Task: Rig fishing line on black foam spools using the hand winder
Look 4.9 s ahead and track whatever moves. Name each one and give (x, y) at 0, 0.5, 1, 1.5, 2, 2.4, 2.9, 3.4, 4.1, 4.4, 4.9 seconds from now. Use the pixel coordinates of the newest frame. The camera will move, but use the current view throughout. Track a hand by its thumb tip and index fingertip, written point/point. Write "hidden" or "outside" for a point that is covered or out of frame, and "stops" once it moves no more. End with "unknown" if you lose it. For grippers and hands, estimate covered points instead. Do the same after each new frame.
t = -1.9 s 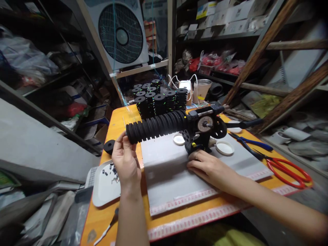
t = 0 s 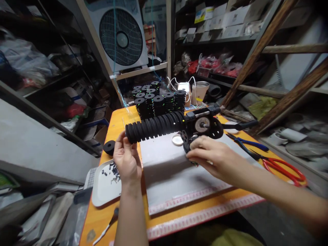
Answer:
yellow-headed pin: hidden hidden (171, 116) (168, 120) (165, 121) (168, 123) stops
blue-headed pin: hidden hidden hidden hidden hidden hidden (173, 142) (162, 122) (163, 125) stops
right hand: (193, 156)/(188, 157) (197, 158)/(194, 160) (181, 118)/(175, 117) (175, 121)/(171, 122) (178, 129)/(166, 130) (190, 157)/(186, 157) (179, 145)/(174, 144) (168, 121)/(163, 123) (183, 145)/(176, 143) (191, 164)/(189, 164) (174, 125)/(166, 128)

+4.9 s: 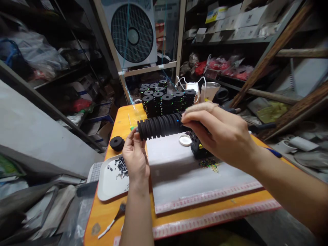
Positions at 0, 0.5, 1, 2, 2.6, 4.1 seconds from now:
yellow-headed pin: (182, 121) (171, 118) (169, 121) (173, 122) stops
blue-headed pin: hidden hidden hidden hidden (191, 138) (168, 124)
right hand: (192, 123)/(183, 125) (181, 119)/(172, 123) (180, 121)/(171, 125) (204, 165)/(200, 166) (199, 145)/(193, 142) (207, 163)/(204, 166)

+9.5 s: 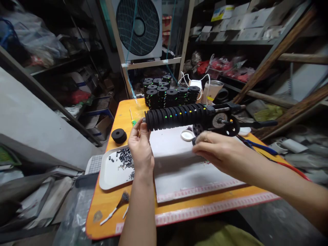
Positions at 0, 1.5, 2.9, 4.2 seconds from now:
blue-headed pin: hidden (210, 151) (159, 116) (161, 118)
right hand: (199, 148)/(194, 151) (213, 151)/(211, 153) (167, 115)/(161, 119) (195, 115)/(193, 112)

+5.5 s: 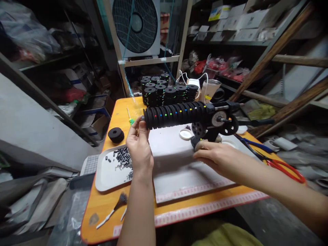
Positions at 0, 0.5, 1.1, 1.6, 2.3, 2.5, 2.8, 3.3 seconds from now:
right hand: (198, 155)/(194, 159) (199, 152)/(193, 155) (157, 112)/(149, 115) (158, 112)/(150, 120) (199, 159)/(197, 162) (203, 163)/(201, 162) (208, 156)/(205, 156) (172, 111)/(164, 111)

